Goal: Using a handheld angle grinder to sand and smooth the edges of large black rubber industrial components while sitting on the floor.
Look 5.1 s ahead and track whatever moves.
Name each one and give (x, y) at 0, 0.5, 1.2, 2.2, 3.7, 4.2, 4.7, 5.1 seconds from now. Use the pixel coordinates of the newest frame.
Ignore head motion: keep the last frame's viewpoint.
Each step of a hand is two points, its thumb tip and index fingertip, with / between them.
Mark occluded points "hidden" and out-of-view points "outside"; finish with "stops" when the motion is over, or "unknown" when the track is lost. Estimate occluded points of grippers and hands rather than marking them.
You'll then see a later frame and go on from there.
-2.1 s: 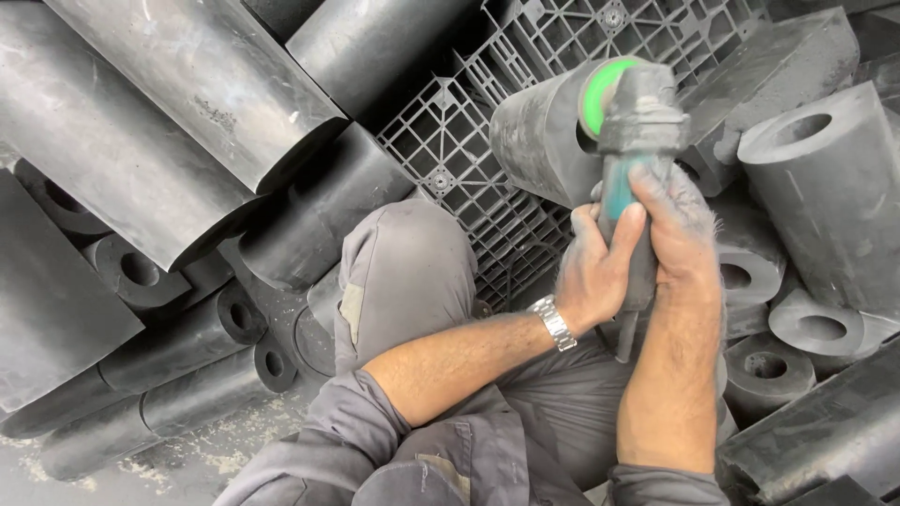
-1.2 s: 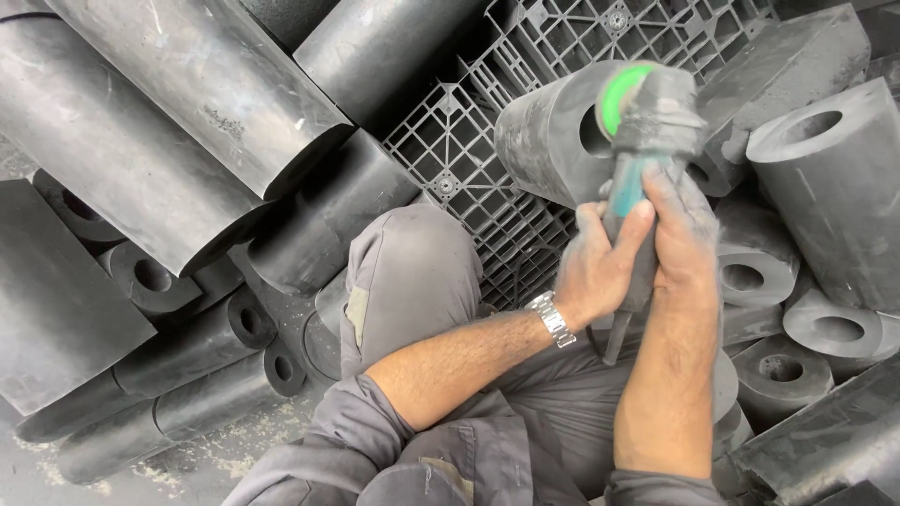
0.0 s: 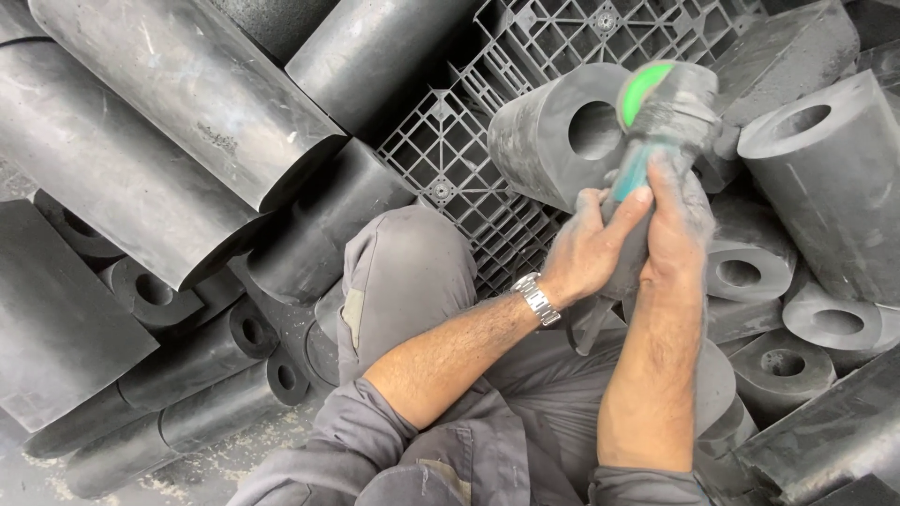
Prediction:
angle grinder with green disc: (644, 169) (640, 153) (625, 150) (590, 218) (622, 293) (631, 287) (647, 277) (648, 273)
left hand: (641, 197)/(607, 197) (634, 178)/(606, 184) (625, 181)/(591, 186) (597, 262)/(577, 245) (622, 330)/(602, 313) (631, 324)/(612, 307) (640, 317)/(617, 304) (638, 314)/(619, 300)
right hand: (668, 159)/(651, 154) (660, 137)/(644, 133) (633, 138)/(616, 134) (586, 222)/(581, 203) (625, 308)/(621, 285) (630, 298)/(624, 278) (636, 284)/(625, 270) (638, 279)/(633, 265)

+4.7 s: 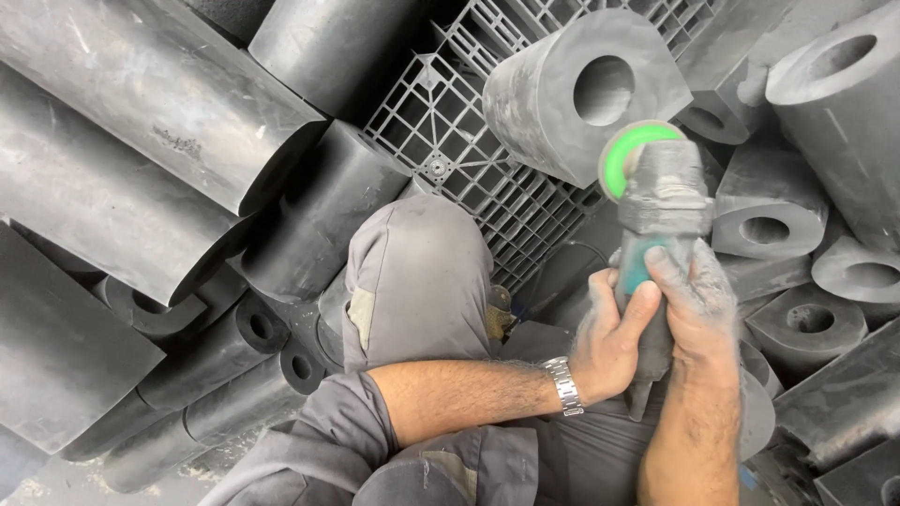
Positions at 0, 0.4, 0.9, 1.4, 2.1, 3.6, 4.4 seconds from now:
angle grinder with green disc: (655, 246) (657, 242) (642, 234) (633, 230) (634, 255) (669, 220) (634, 199)
left hand: (649, 292)/(625, 276) (647, 289)/(626, 272) (634, 281)/(617, 262) (623, 275)/(607, 263) (637, 301)/(616, 276) (674, 278)/(640, 252) (636, 239)/(596, 227)
right hand: (644, 255)/(632, 239) (646, 250)/(640, 233) (641, 239)/(635, 220) (639, 235)/(632, 216) (632, 273)/(628, 236) (674, 234)/(669, 205) (651, 190)/(626, 182)

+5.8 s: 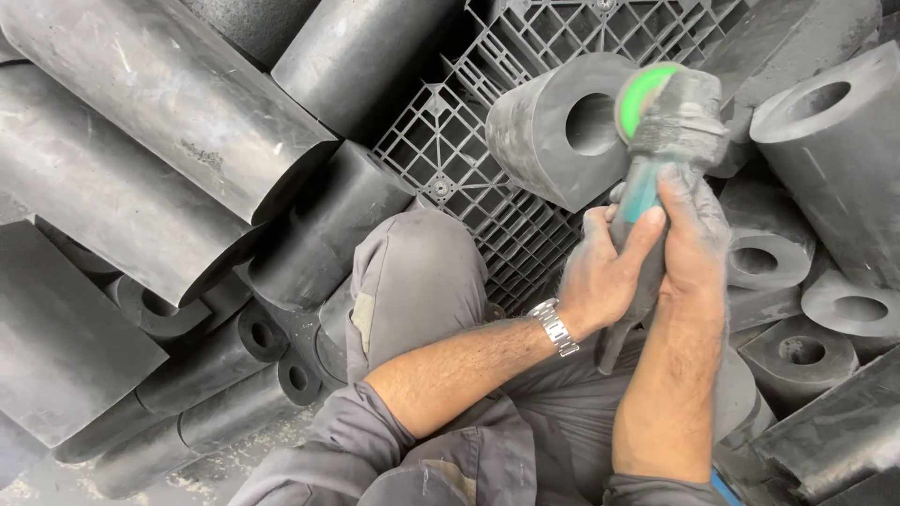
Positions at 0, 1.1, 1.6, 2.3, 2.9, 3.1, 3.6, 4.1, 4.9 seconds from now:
angle grinder with green disc: (652, 176) (662, 223) (628, 187) (618, 153) (639, 194) (619, 154) (619, 191) (622, 216) (723, 280)
left hand: (654, 219)/(618, 217) (657, 262)/(613, 252) (618, 210)/(582, 212) (608, 180)/(578, 196) (627, 216)/(591, 219) (611, 184)/(577, 203) (600, 219)/(570, 219) (609, 249)/(576, 238) (654, 246)/(656, 190)
right hand: (667, 172)/(648, 167) (681, 221)/(662, 210) (645, 174)/(618, 166) (630, 144)/(604, 135) (657, 181)/(621, 174) (638, 147)/(606, 140) (638, 186)/(611, 180) (640, 212)/(612, 204) (747, 294)/(709, 262)

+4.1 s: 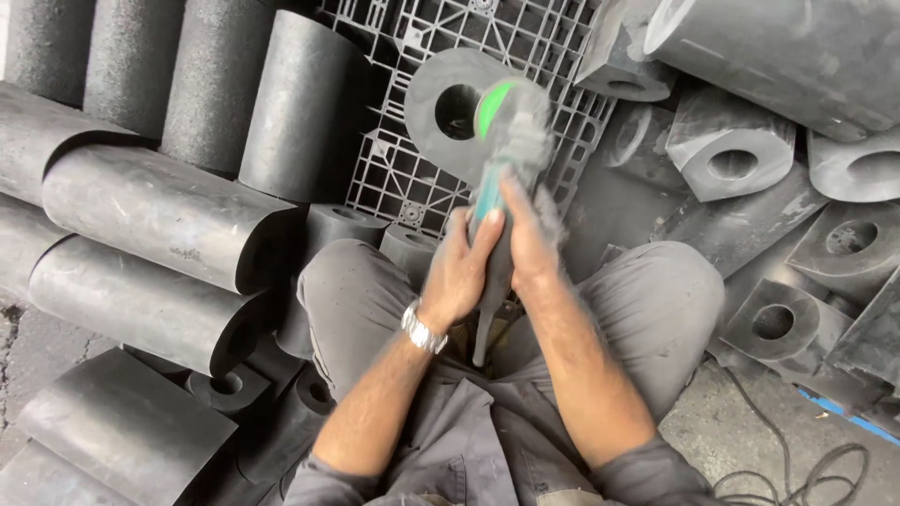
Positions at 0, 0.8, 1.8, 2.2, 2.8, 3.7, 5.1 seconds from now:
angle grinder with green disc: (503, 180) (609, 200) (719, 196) (701, 194) (689, 194) (689, 196) (700, 201)
D-shaped black rubber block with bore: (456, 112) (456, 112) (456, 112) (456, 112) (456, 112) (456, 112) (480, 172)
left hand: (493, 215)/(484, 215) (521, 196)/(497, 146) (608, 167)/(598, 99) (523, 180)/(473, 123) (504, 191)/(450, 135) (506, 179)/(444, 125) (543, 198)/(500, 159)
right hand: (511, 170)/(496, 172) (628, 204)/(595, 188) (773, 196)/(707, 178) (751, 191)/(687, 172) (739, 186)/(680, 167) (739, 191)/(676, 172) (757, 197)/(694, 175)

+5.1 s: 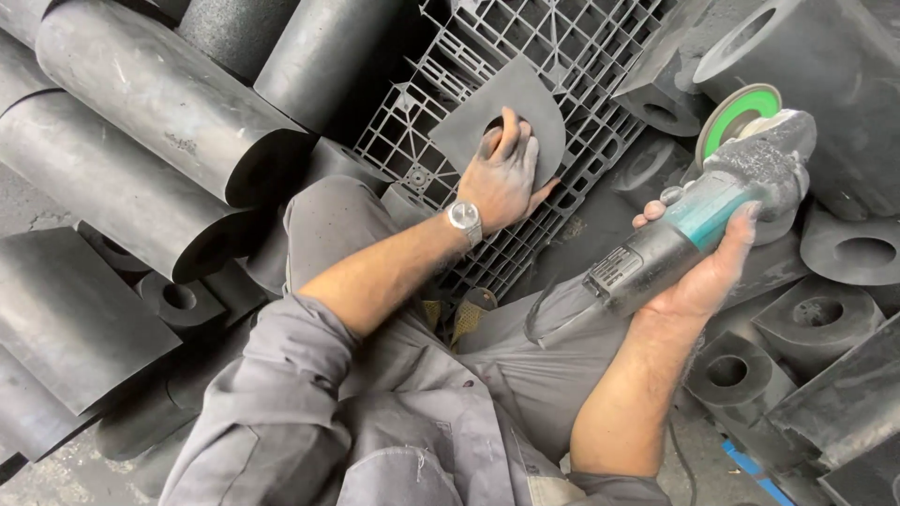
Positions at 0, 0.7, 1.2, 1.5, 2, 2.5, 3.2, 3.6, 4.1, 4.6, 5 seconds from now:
angle grinder with green disc: (707, 211) (716, 222) (712, 226) (720, 220) (705, 235) (701, 242) (675, 234) (562, 230) (499, 224) (542, 234) (550, 235)
D-shaped black rubber block with bore: (503, 129) (513, 102) (520, 97) (524, 66) (538, 56) (534, 154) (557, 84) (533, 88) stops
left hand: (554, 184)/(522, 134) (542, 151)/(525, 98) (558, 24)/(523, 25) (544, 141)/(562, 61) (547, 106)/(573, 86) (540, 146)/(566, 130) (552, 70)/(590, 4) (521, 240)/(518, 237) (477, 256)/(491, 252) (520, 262)/(520, 261) (530, 259)/(530, 259)
right hand: (764, 214)/(707, 186) (772, 242)/(705, 207) (754, 238)/(695, 215) (762, 242)/(703, 216) (740, 255)/(690, 232) (740, 252)/(695, 220) (710, 241)/(668, 212) (572, 225)/(563, 216) (494, 215)/(494, 208) (548, 217)/(534, 217) (554, 222)/(540, 226)

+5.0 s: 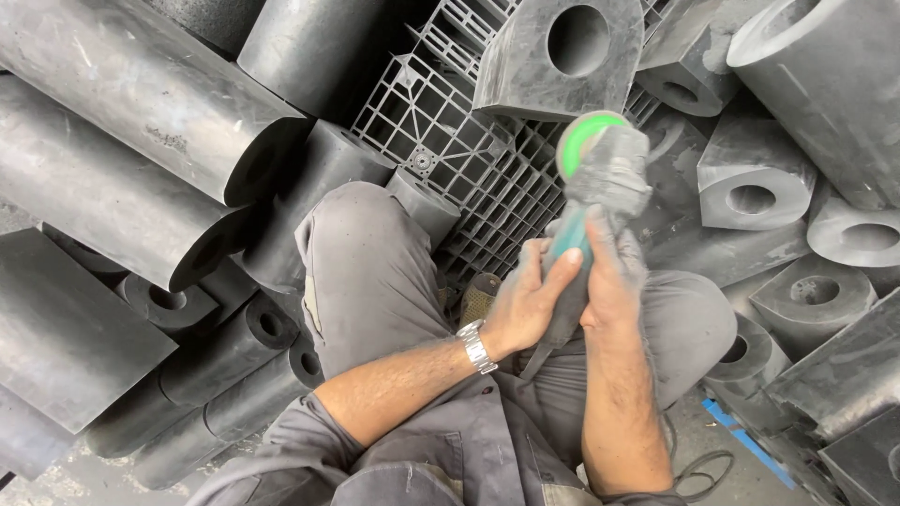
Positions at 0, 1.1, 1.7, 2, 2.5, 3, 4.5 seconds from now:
angle grinder with green disc: (585, 225) (597, 214) (549, 202) (544, 203) (542, 192) (536, 196) (520, 176)
left hand: (567, 252)/(555, 245) (575, 243)/(567, 240) (529, 239)/(535, 236) (522, 232)/(530, 233) (522, 228)/(531, 227) (518, 236)/(532, 232) (502, 216)/(511, 211)
right hand: (593, 213)/(572, 214) (606, 199)/(589, 197) (554, 187)/(544, 188) (538, 187)/(537, 177) (545, 178)/(539, 178) (536, 187)/(537, 178) (518, 157)/(512, 158)

